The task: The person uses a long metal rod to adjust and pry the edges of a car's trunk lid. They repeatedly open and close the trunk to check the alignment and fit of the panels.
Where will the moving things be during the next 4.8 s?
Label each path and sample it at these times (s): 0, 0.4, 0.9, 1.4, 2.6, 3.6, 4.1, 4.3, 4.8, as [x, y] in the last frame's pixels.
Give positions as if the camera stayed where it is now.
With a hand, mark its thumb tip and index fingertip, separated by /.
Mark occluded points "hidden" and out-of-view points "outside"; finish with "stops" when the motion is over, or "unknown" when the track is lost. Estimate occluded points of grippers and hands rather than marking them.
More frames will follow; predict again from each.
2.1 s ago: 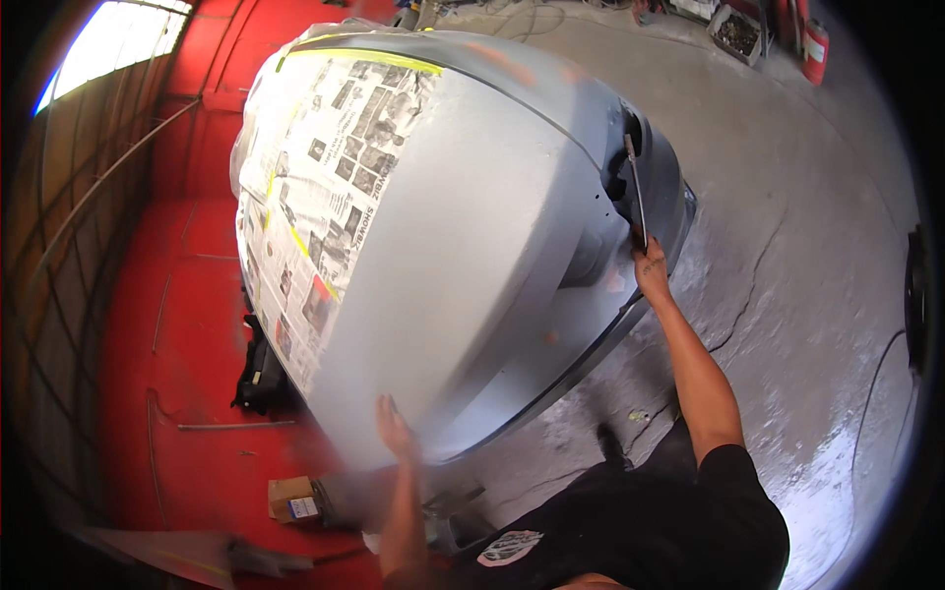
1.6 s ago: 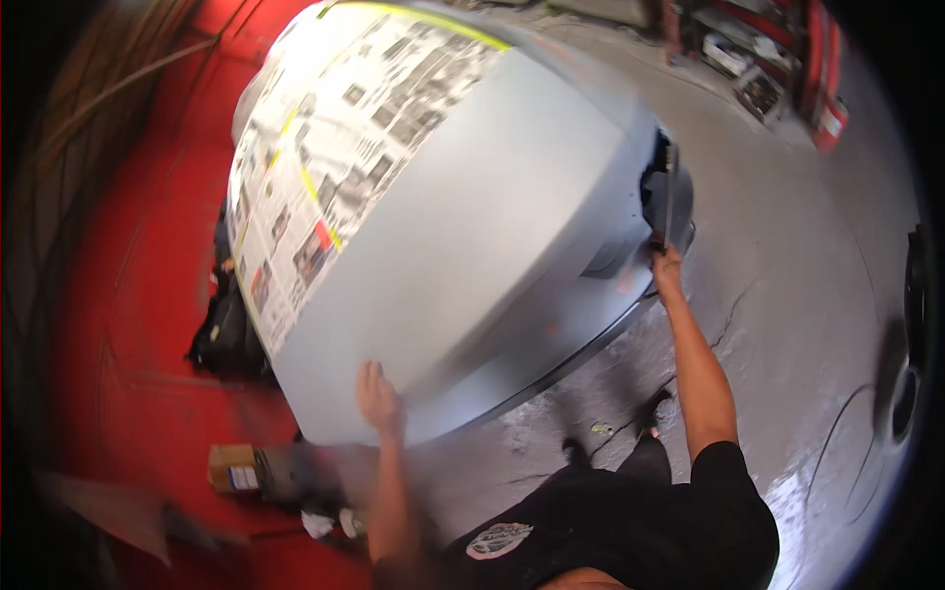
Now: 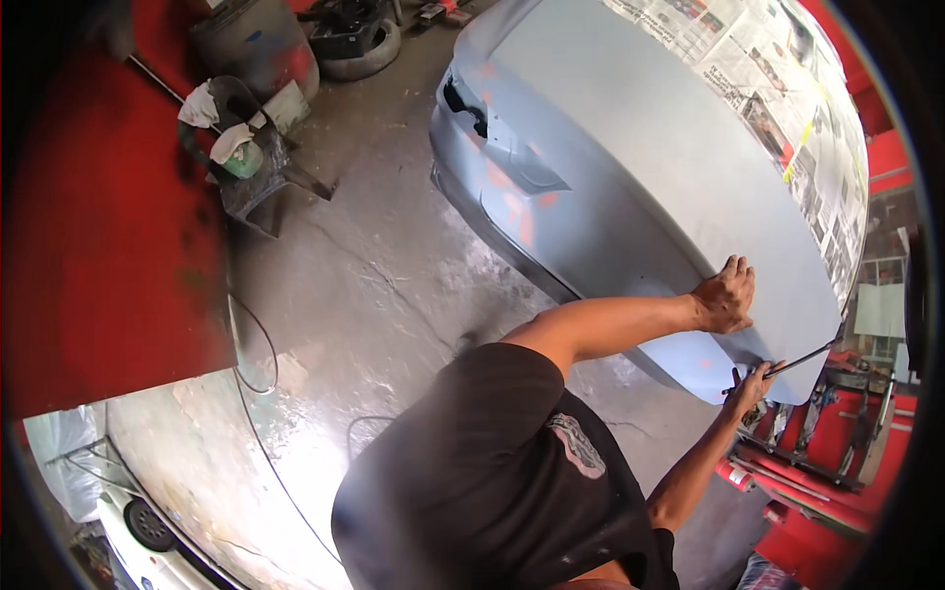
metal T-handle socket wrench: [790, 364] [780, 358] [781, 357] [783, 359] [774, 379] hidden [857, 415] [839, 405] [787, 379]
gray primed car trunk lid: [657, 206] [657, 206] [657, 206] [646, 209] [699, 201] [801, 103] [819, 51] hidden outside
left hand: [745, 325]/[747, 280] [731, 324]/[735, 282] [708, 305]/[715, 283] [537, 91]/[480, 86] outside unknown
right hand: [768, 361]/[780, 362] [754, 361]/[768, 361] [757, 359]/[771, 360] [759, 361]/[773, 362] [752, 431]/[772, 407] unknown

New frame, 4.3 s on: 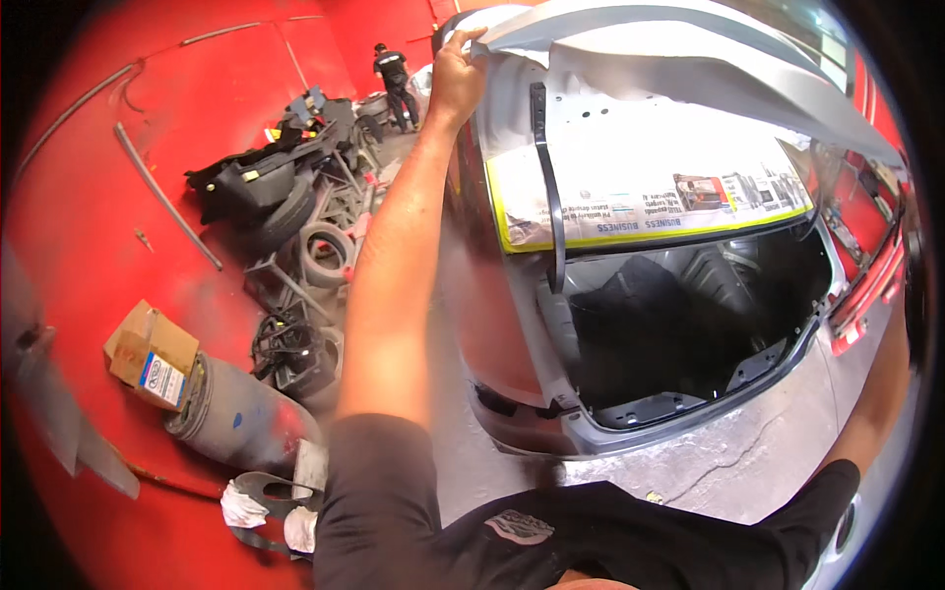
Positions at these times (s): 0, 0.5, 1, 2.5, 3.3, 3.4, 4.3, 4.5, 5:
metal T-handle socket wrench: [880, 312] [847, 344] [735, 344] [568, 138] [562, 127] [556, 133] [556, 126] [548, 122] [545, 132]
gray primed car trunk lid: [687, 66] [616, 81] [594, 81] [563, 81] stops
left hand: [480, 58]/[481, 32] [473, 37]/[471, 19] [474, 34]/[473, 14] [530, 105]/[540, 112] [536, 103]/[555, 112] [538, 109]/[556, 122] [546, 110]/[560, 121] [511, 130]/[515, 129] [507, 131]/[511, 141]

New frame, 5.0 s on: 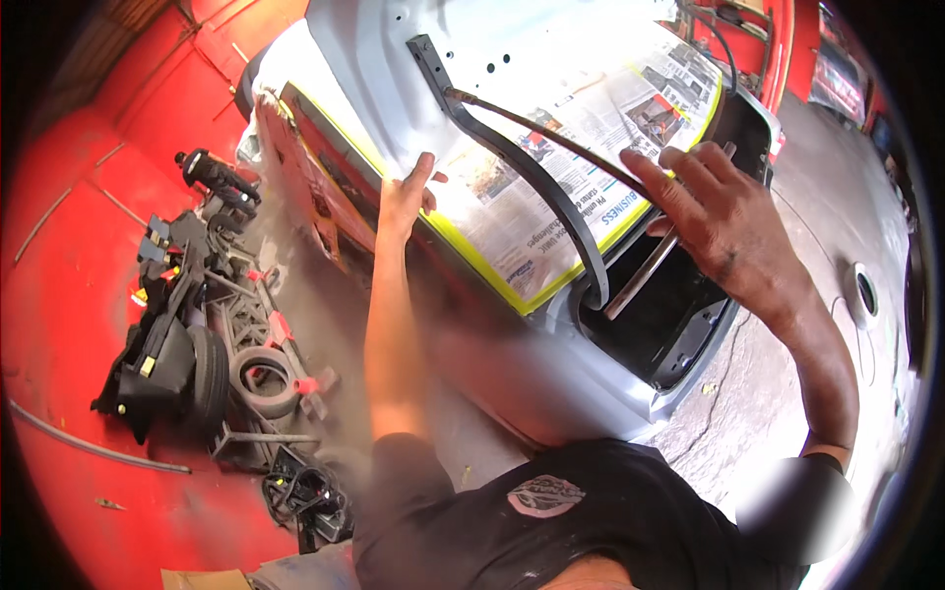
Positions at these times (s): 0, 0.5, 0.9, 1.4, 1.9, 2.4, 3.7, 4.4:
metal T-handle socket wrench: [569, 145] [577, 131] [568, 135] [574, 128] [585, 83] [566, 74] [563, 58] [564, 69]
gray primed car trunk lid: [480, 52] [480, 52] [480, 52] [463, 45] [479, 35] [480, 35] [491, 33] [488, 27]
left hand: [429, 153]/[435, 163] [538, 185]/[554, 172] [581, 129]/[614, 154] [392, 178]/[377, 173] [433, 160]/[433, 183] [434, 161]/[435, 188] [436, 155]/[434, 188] [429, 154]/[437, 155]
right hand: [672, 217]/[635, 157] [675, 198]/[659, 143] [733, 222]/[711, 186] [668, 192]/[655, 159] [712, 140]/[695, 123] [711, 134]/[692, 118] [685, 86]/[669, 115] [685, 127]/[654, 79]

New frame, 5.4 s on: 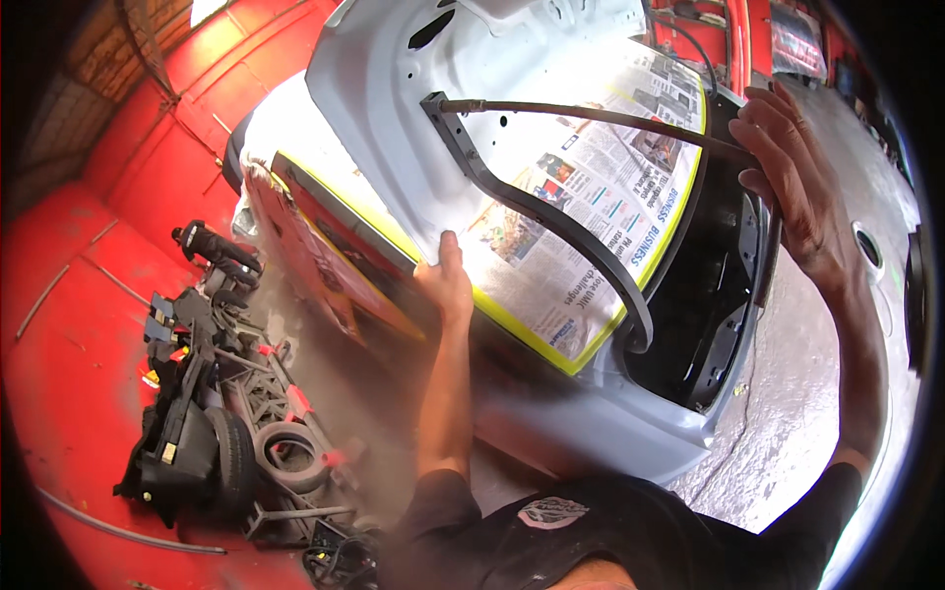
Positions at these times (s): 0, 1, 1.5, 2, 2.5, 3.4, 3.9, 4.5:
metal T-handle socket wrench: [605, 117] [612, 117] [610, 112] [623, 97] [645, 105] [611, 182] [619, 177] [626, 217]
gray primed car trunk lid: [472, 74] [462, 71] [447, 87] [393, 140] [418, 116] [449, 108] [446, 112] [689, 71]
left hand: [445, 235]/[452, 245] [443, 232]/[444, 237] [459, 233]/[460, 239] [465, 230]/[467, 229] [460, 228]/[458, 225] [452, 229]/[451, 226] [449, 239]/[441, 240] [626, 206]/[646, 195]
right hand: [750, 175]/[734, 131] [760, 170]/[759, 109] [775, 160]/[764, 159] [787, 146]/[789, 186] [806, 179]/[780, 166] [749, 236]/[735, 219] [763, 210]/[767, 171] [720, 304]/[735, 223]

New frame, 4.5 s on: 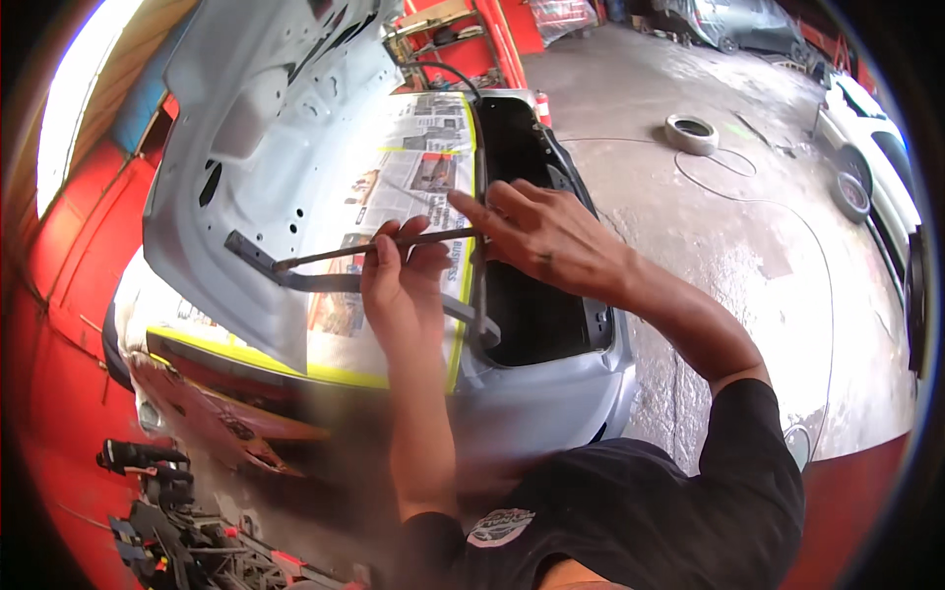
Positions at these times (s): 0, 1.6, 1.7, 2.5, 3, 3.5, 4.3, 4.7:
metal T-handle socket wrench: [381, 248] [376, 219] [372, 222] [372, 218] [573, 189] [711, 181] [676, 53] [586, 33]
gray primed car trunk lid: [273, 140] [273, 140] [273, 140] [273, 140] [436, 62] [334, 72] [587, 11] [602, 129]
left hand: [378, 240]/[394, 223] [373, 246]/[391, 237] [379, 250]/[396, 241] [320, 342]/[326, 331] outside outside [653, 38]/[650, 22] [685, 267]/[685, 246]
right hand: [496, 259]/[458, 197] [450, 211]/[430, 205] [452, 202]/[433, 200] [455, 168]/[441, 196] [648, 160]/[636, 179] [738, 179]/[735, 194] [682, 84]/[667, 77] [604, 57]/[586, 39]

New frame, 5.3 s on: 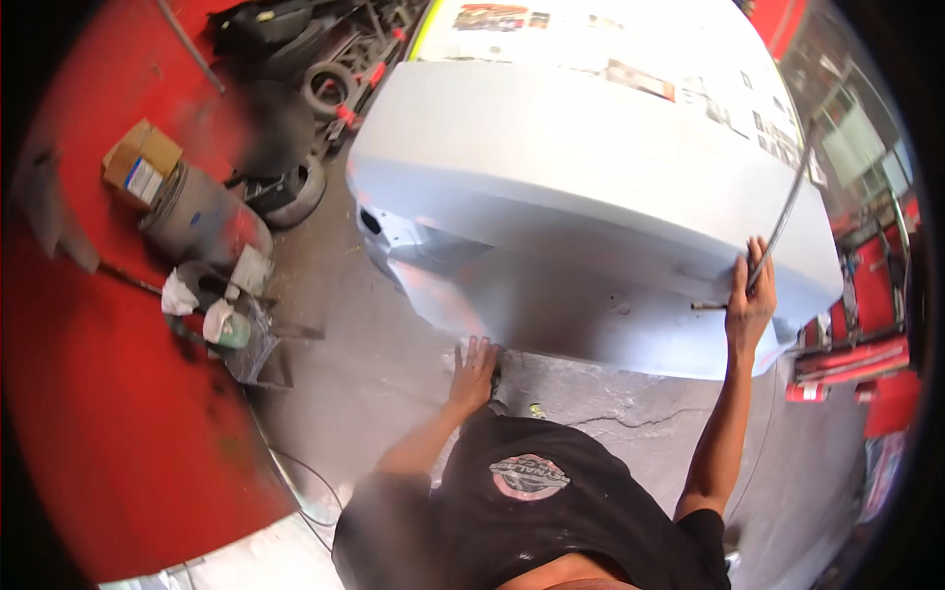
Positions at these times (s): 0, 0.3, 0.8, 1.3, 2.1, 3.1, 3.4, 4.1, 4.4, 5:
metal T-handle socket wrench: [786, 206] [764, 245] [746, 263] [736, 272] [731, 279] [739, 271] [738, 269] [739, 268] [732, 269] [731, 276]
gray primed car trunk lid: [591, 229] [565, 209] [550, 218] [546, 217] [551, 221] [554, 210] [564, 203] [554, 195] stops
left hand: [484, 374]/[491, 344] [485, 369]/[494, 344] [405, 237]/[389, 229] [401, 221]/[390, 221] [399, 223]/[393, 224] [414, 227]/[401, 228] [413, 223]/[402, 225] [418, 232]/[407, 228] [418, 232]/[408, 228] [408, 233]/[397, 227]
right hand: [745, 261]/[754, 242] [724, 279]/[736, 258] [711, 289]/[722, 272] [703, 294]/[715, 278] [700, 299]/[711, 280] [713, 304]/[725, 285] [714, 301]/[731, 281] [713, 307]/[725, 286] [706, 304]/[719, 284] [702, 306]/[721, 289]

